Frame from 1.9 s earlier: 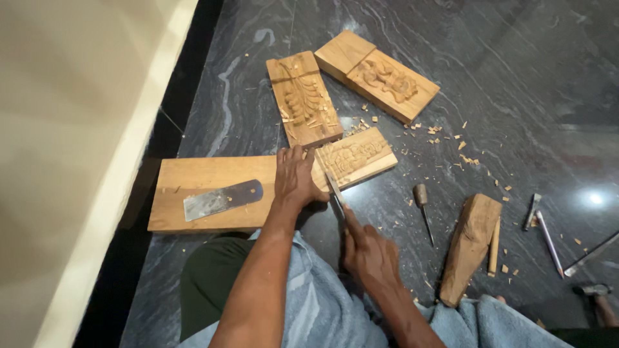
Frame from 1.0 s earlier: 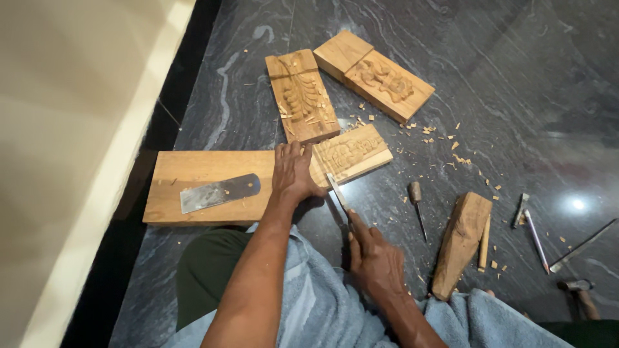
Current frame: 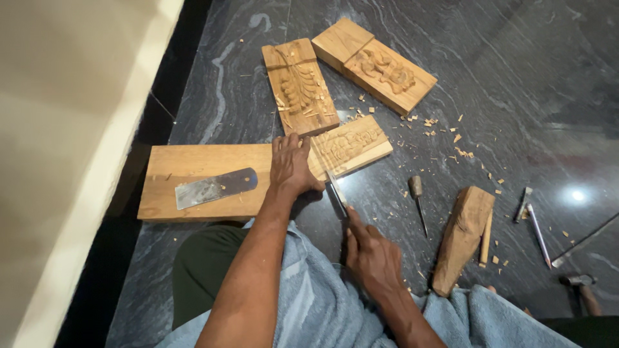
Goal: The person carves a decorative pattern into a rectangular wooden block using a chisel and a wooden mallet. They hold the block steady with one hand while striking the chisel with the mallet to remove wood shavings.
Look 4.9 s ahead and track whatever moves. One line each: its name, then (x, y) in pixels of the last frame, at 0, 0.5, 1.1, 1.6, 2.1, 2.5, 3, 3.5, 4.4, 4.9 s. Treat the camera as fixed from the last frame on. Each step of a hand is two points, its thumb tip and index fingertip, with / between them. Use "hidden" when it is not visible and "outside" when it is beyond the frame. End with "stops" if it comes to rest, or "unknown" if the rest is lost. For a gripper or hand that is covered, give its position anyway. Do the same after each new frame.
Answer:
flat steel chisel with wooden handle: (346, 208) (361, 207) (348, 212) (348, 212) (347, 210) (344, 208) (338, 195) (346, 211) stops
right hand: (350, 235)/(349, 207) (364, 238)/(363, 210) (354, 245)/(353, 215) (353, 243)/(351, 214) (352, 243)/(349, 214) (345, 240)/(348, 208) (339, 222)/(339, 194) (350, 244)/(348, 214) (345, 244)/(346, 206) (346, 238)/(346, 210)

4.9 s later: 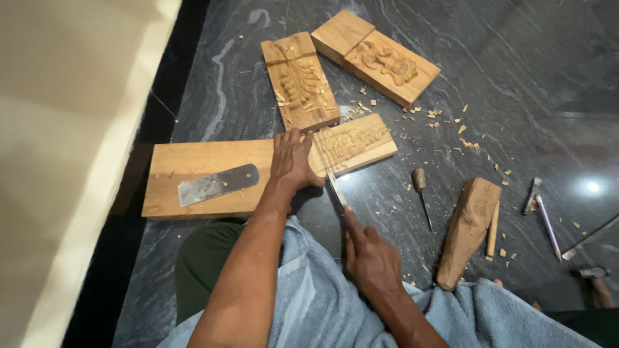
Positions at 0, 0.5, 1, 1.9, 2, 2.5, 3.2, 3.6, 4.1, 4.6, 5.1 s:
flat steel chisel with wooden handle: (345, 207) (347, 208) (344, 206) (348, 209) (345, 201) (348, 208) (343, 194) (345, 195) (373, 199) (361, 204) (357, 209)
left hand: (321, 184)/(308, 134) (321, 185)/(308, 133) (319, 184)/(306, 134) (323, 188)/(313, 138) (323, 190)/(313, 138) (324, 191)/(315, 140) (329, 191)/(318, 142) stops
right hand: (348, 236)/(347, 208) (349, 241)/(349, 211) (343, 234)/(345, 205) (348, 240)/(351, 209) (346, 230)/(347, 202) (349, 239)/(351, 210) (344, 223)/(346, 196) (345, 221)/(346, 196) (368, 228)/(384, 197) (364, 238)/(365, 205) (360, 251)/(362, 210)

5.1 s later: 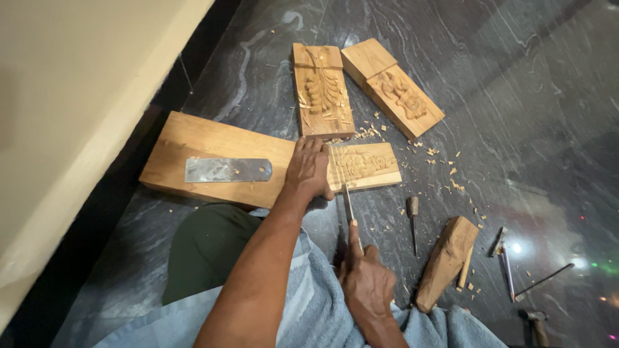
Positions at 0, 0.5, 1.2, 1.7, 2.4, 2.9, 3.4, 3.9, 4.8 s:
flat steel chisel with wooden handle: (353, 221) (347, 203) (350, 217) (347, 204) (354, 217) (351, 219) (350, 220) (348, 209) (348, 211)
right hand: (346, 262)/(358, 223) (341, 246)/(354, 205) (343, 251)/(353, 212) (340, 238)/(351, 207) (355, 249)/(359, 218) (347, 257)/(356, 222) (348, 257)/(357, 223) (344, 244)/(352, 212) (344, 246)/(354, 212)

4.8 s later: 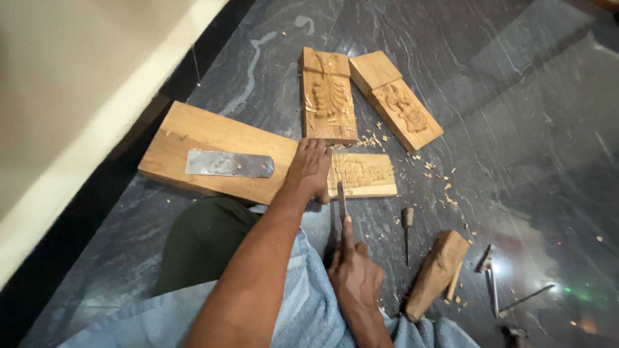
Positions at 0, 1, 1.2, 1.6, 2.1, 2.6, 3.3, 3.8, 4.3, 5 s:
flat steel chisel with wooden handle: (344, 217) (347, 208) (345, 207) (347, 203) (379, 230) (346, 223) (335, 206) (339, 217) (337, 206) (340, 203)
right hand: (339, 250)/(350, 217) (340, 243)/(350, 208) (341, 242)/(349, 208) (345, 232)/(350, 203) (371, 244)/(385, 225) (347, 253)/(350, 225) (331, 233)/(335, 210) (332, 238)/(343, 209) (335, 232)/(338, 208) (335, 224)/(344, 200)

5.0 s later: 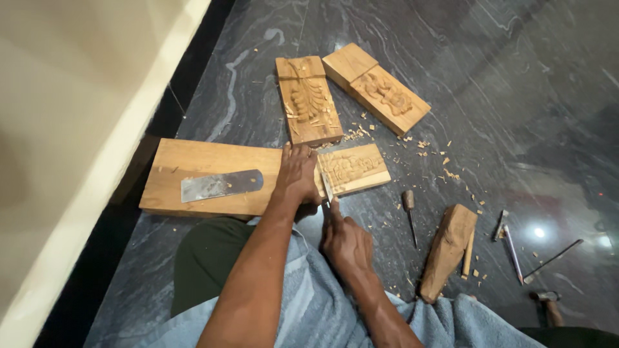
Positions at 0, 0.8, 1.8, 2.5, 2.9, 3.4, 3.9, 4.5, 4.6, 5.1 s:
pale carved wooden block: (340, 171) (347, 172) (346, 193) (341, 206) (330, 162) (353, 241) (331, 181) (327, 196) stops
flat steel chisel with wooden handle: (331, 200) (439, 222) (446, 226) (446, 222) (448, 219) (460, 222) (467, 219) (464, 220) (474, 214) (411, 234)
left hand: (319, 200)/(314, 153) (341, 189)/(323, 168) (349, 184)/(369, 170) (343, 233)/(363, 191) (350, 187)/(339, 139) (353, 264)/(362, 235) (350, 206)/(350, 163) (333, 221)/(345, 175) stops
right hand: (330, 222)/(334, 197) (430, 231)/(444, 208) (438, 231)/(452, 211) (439, 230)/(451, 213) (440, 229)/(455, 212) (454, 224)/(465, 208) (461, 227)/(472, 210) (455, 232)/(466, 210) (462, 239)/(477, 210) (400, 243)/(409, 225)

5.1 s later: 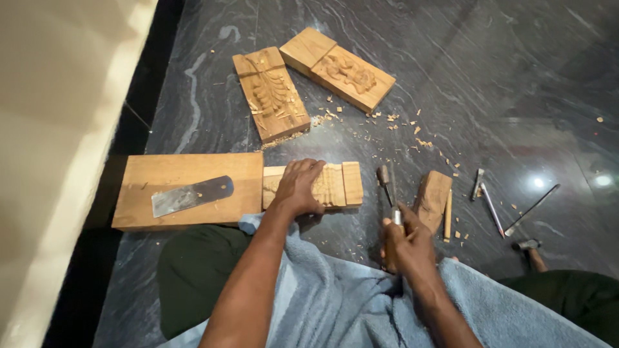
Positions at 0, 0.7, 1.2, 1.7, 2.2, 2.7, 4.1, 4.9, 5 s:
pale carved wooden block: (313, 187) (310, 180) (309, 175) (308, 174) (308, 175) (308, 170) (305, 165) stops
flat steel chisel with wooden handle: (397, 210) (376, 205) (338, 236) (335, 227) (331, 218) (332, 221) (348, 214) stops
left hand: (321, 210)/(323, 163) (322, 201)/(318, 155) (331, 195)/(313, 149) (330, 192)/(313, 149) (329, 190)/(314, 150) (330, 188)/(311, 147) (331, 187)/(308, 141) stops
right hand: (386, 221)/(395, 201) (375, 228)/(382, 201) (339, 252)/(344, 223) (337, 253)/(341, 225) (330, 243)/(338, 215) (334, 248)/(340, 220) (351, 244)/(353, 216) stops

